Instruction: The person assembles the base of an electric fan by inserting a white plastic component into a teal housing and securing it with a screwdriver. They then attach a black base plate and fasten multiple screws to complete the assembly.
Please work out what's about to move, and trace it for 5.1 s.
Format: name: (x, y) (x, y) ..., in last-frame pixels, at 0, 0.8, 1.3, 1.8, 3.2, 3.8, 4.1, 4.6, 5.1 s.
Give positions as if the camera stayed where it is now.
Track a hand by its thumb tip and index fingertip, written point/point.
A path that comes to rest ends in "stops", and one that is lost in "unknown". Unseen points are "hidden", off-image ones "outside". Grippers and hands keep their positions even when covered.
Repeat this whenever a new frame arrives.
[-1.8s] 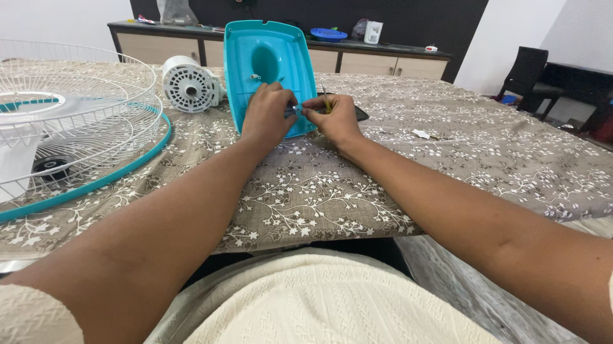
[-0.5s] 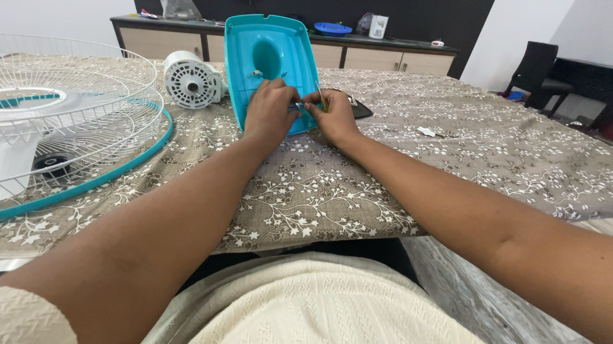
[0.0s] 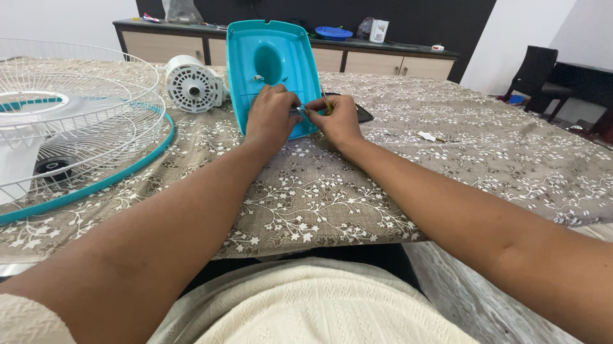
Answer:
right hand: (308, 113)/(307, 108) (304, 112)/(304, 108) (301, 114)/(306, 111) (306, 115)/(306, 108) (323, 119)/(320, 111) (321, 119)/(319, 110) (316, 116)/(318, 113) (313, 102)/(324, 101) (313, 111)/(328, 105)

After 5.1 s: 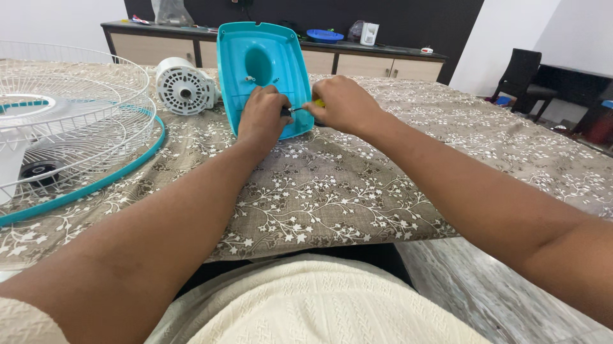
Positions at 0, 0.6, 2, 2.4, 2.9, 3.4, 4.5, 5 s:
left hand: (289, 122)/(289, 106) (288, 124)/(287, 107) (288, 124)/(288, 107) (288, 122)/(288, 107) (289, 123)/(288, 107) (289, 123)/(288, 107) (250, 68)/(213, 49) (237, 72)/(231, 87)

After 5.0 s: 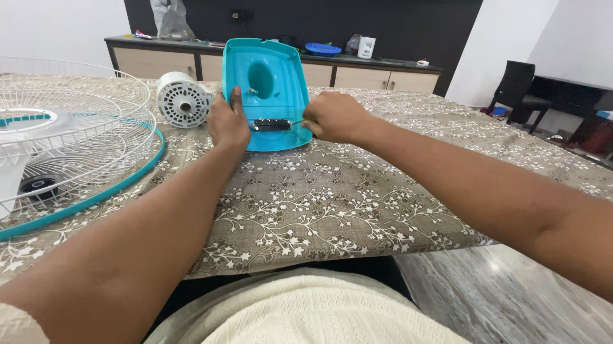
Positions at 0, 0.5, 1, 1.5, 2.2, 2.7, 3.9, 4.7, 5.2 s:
yellow-handled screwdriver: (302, 122) (302, 122) (302, 124) (301, 124) (301, 125) (304, 116) (320, 131) (316, 131) (311, 133)
left hand: (237, 88)/(231, 102) (237, 89)/(231, 102) (232, 91)/(231, 108) (231, 92)/(230, 111) (229, 94)/(231, 113) (225, 92)/(225, 107) (251, 118)/(230, 98) (248, 115)/(233, 101) (253, 112)/(234, 97)

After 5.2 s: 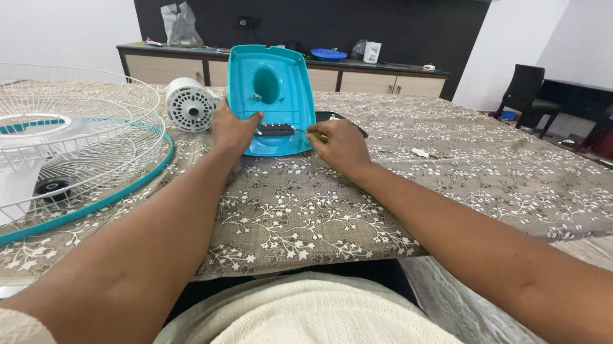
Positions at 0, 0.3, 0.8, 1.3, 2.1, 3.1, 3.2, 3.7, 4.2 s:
yellow-handled screwdriver: (317, 136) (316, 133) (320, 132) (308, 135) (303, 131) (295, 127) (295, 127) (321, 120) (389, 109)
left hand: (260, 115)/(241, 100) (262, 113)/(239, 100) (258, 109)/(242, 97) (264, 116)/(260, 113) (263, 111)/(254, 113) (264, 117)/(258, 125) (264, 117)/(257, 126) (235, 95)/(211, 91) (300, 130)/(295, 109)
right hand: (308, 137)/(307, 132) (308, 135)/(308, 131) (310, 130)/(309, 128) (295, 132)/(292, 130) (303, 138)/(291, 132) (286, 130)/(287, 128) (287, 132)/(289, 129) (321, 124)/(323, 125) (382, 113)/(379, 118)

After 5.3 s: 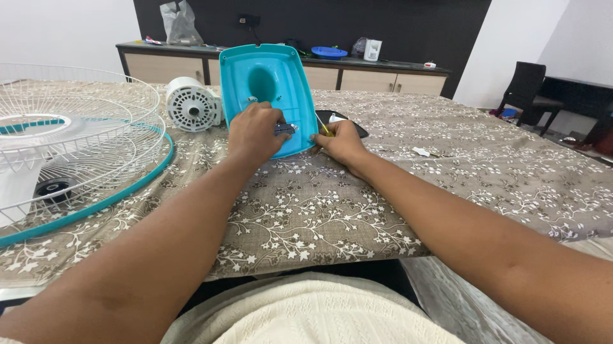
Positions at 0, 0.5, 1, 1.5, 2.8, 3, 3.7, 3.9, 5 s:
yellow-handled screwdriver: (326, 129) (353, 104) (355, 99) (311, 104) (320, 123) (321, 123) (353, 113) (368, 120) (314, 96)
white cylindrical component with tab: (336, 118) (339, 123) (334, 104) (280, 96) (271, 103) (268, 102) (269, 108) stops
left hand: (288, 140)/(281, 125) (291, 142)/(283, 127) (295, 130)/(282, 124) (286, 94)/(284, 97) (280, 115)/(268, 92) (279, 114)/(265, 90) (277, 123)/(273, 96) (277, 123)/(273, 97) (282, 119)/(273, 93)
right hand: (310, 137)/(310, 140) (342, 116)/(346, 107) (338, 103)/(340, 104) (290, 106)/(291, 107) (307, 131)/(307, 127) (308, 131)/(306, 126) (339, 113)/(340, 120) (355, 122)/(354, 123) (285, 98)/(292, 96)

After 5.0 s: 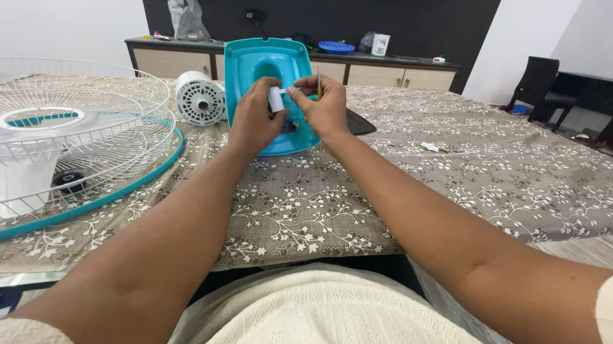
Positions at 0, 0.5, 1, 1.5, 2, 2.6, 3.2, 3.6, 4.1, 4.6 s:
yellow-handled screwdriver: (319, 88) (331, 93) (330, 95) (332, 96) (323, 88) (310, 84) (306, 81) (308, 78) (313, 107) (314, 82)
left hand: (286, 112)/(278, 86) (288, 116)/(282, 88) (293, 118)/(291, 90) (297, 117)/(295, 91) (286, 113)/(278, 82) (281, 116)/(266, 89) (278, 113)/(268, 83) stops
right hand: (290, 90)/(296, 89) (304, 93)/(302, 89) (300, 100)/(302, 98) (302, 100)/(305, 98) (295, 93)/(295, 95) (285, 94)/(287, 96) (284, 92)/(286, 95) (286, 93)/(292, 90) (314, 88)/(312, 94) (306, 92)/(304, 73)

